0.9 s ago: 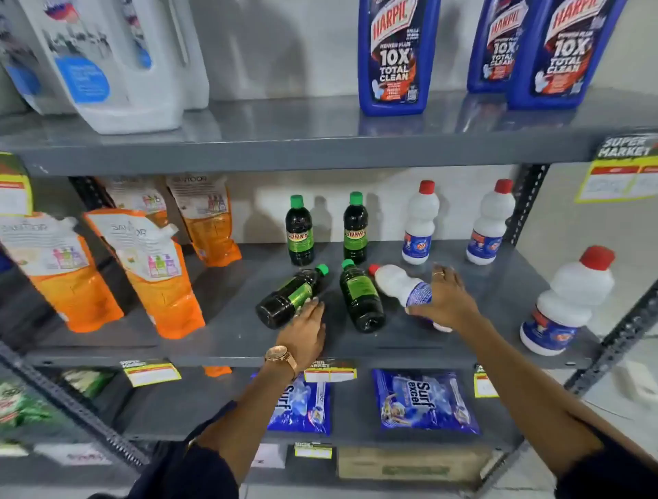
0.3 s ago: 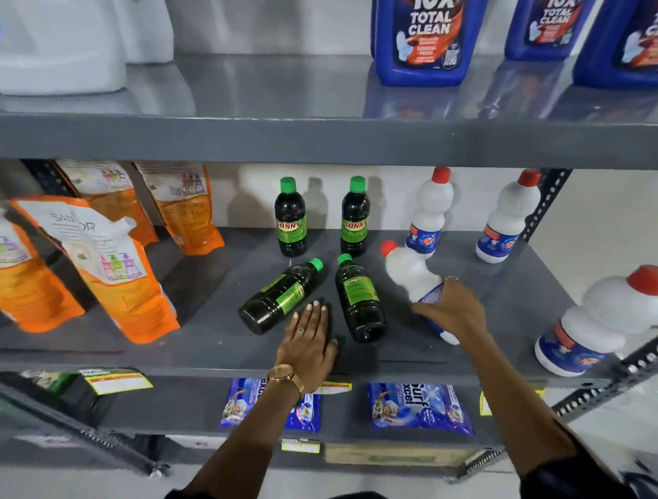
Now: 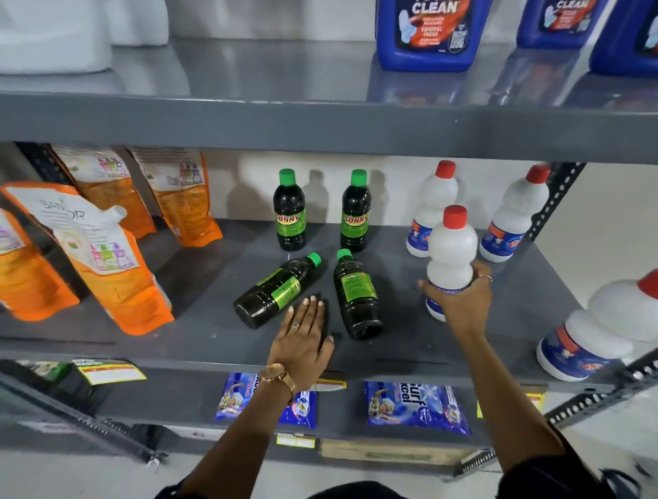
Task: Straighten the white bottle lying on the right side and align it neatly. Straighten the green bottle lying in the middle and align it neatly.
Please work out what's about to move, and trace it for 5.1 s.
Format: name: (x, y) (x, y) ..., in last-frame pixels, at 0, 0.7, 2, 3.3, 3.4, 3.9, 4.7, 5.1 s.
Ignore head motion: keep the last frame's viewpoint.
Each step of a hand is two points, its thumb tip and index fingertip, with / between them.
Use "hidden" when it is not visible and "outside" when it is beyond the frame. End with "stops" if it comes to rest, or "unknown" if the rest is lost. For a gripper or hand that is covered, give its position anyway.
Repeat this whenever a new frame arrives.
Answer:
white bottle with red cap: (450, 261) (457, 264) (460, 264) (485, 317) stops
dark bottle with green cap: (357, 295) (357, 295) (357, 295) (357, 295) (357, 295) (353, 293) (383, 273) (368, 275)
left hand: (331, 334)/(321, 299) (333, 336)/(320, 300) (333, 338)/(320, 302) (332, 337)/(320, 303) (334, 339)/(320, 305) (215, 326)/(212, 302) (222, 320)/(221, 295) (224, 319)/(221, 294)
right hand: (423, 281)/(462, 262) (423, 292)/(462, 272) (426, 301)/(464, 285) (443, 360)/(477, 340) (442, 360)/(488, 339) (330, 295)/(379, 287) (349, 302)/(392, 282) (325, 298)/(370, 286)

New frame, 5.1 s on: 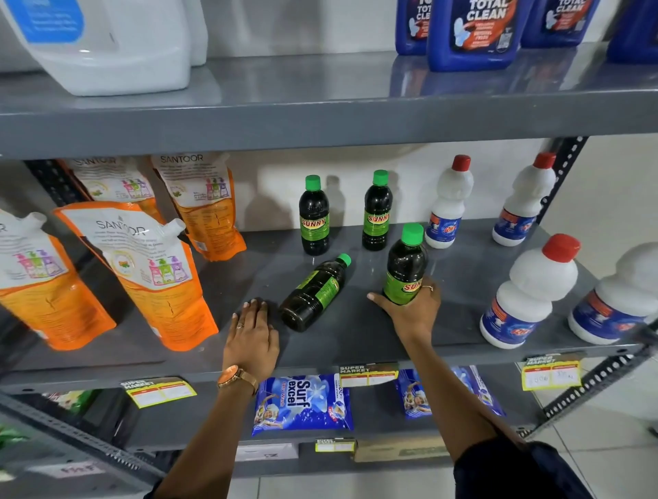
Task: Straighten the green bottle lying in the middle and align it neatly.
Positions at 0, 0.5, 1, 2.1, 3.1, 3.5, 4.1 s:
dark bottle with green cap: (405, 268) (400, 268) (414, 305) stops
dark bottle with green cap: (315, 292) (315, 292) (315, 292) (318, 289) (318, 274) (316, 276) (317, 314)
right hand: (369, 293)/(406, 278) (377, 302)/(406, 276) (385, 341)/(419, 315) (297, 292)/(318, 304) (282, 308)/(332, 277) (293, 316)/(325, 285) (307, 366)/(327, 329)

